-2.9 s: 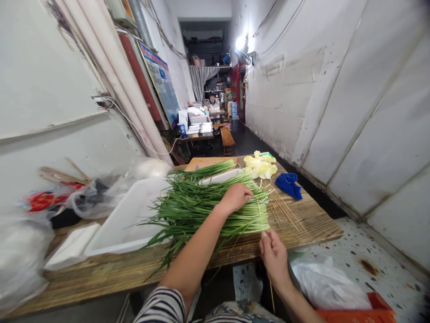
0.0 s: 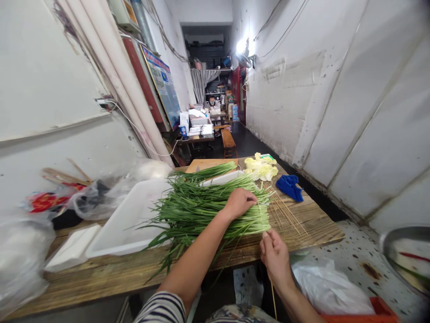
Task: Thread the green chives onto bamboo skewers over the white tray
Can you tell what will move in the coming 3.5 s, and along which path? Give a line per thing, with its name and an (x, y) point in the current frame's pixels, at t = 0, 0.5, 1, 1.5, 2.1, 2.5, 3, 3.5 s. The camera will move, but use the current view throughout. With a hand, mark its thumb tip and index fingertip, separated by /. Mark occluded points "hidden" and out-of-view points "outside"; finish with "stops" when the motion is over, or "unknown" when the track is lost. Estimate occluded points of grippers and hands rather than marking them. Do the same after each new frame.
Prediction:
bamboo skewer: (267, 257) (269, 254) (271, 252) (270, 253) (268, 266) (269, 256) stops
left hand: (256, 203)/(258, 203) (249, 202)/(258, 204) (257, 200)/(256, 200) (256, 203)/(253, 205) (247, 199)/(250, 201) (246, 197)/(249, 200) (254, 197)/(256, 197) (254, 199)/(257, 199)
right hand: (262, 230)/(263, 239) (263, 229)/(261, 235) (264, 229)/(261, 233) (265, 231)/(258, 231) (263, 243)/(258, 243) (263, 225)/(263, 233) stops

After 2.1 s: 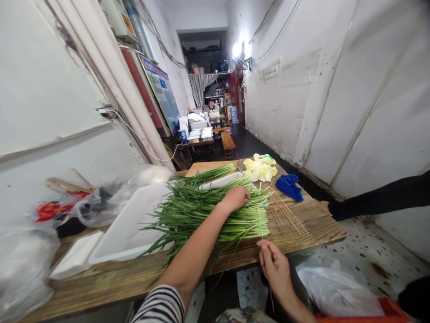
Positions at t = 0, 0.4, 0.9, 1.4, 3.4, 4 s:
bamboo skewer: (268, 267) (268, 256) (268, 254) (268, 254) (268, 259) (270, 260)
left hand: (246, 200)/(249, 202) (245, 198)/(248, 201) (253, 198)/(255, 198) (253, 200)/(256, 199) (252, 198)/(253, 203) (255, 198)/(254, 202)
right hand: (263, 244)/(258, 244) (262, 226)/(263, 234) (262, 223)/(263, 234) (262, 223)/(263, 234) (262, 228)/(264, 239) (263, 227)/(264, 239)

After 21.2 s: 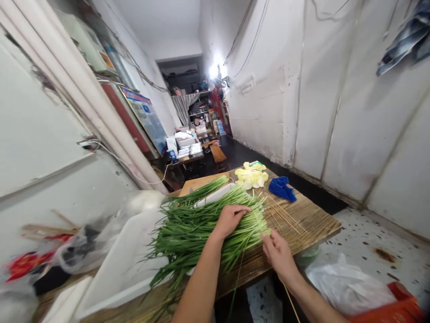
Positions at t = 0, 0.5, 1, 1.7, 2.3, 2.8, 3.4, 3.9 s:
left hand: (246, 210)/(252, 211) (245, 208)/(250, 201) (247, 206)/(249, 207) stops

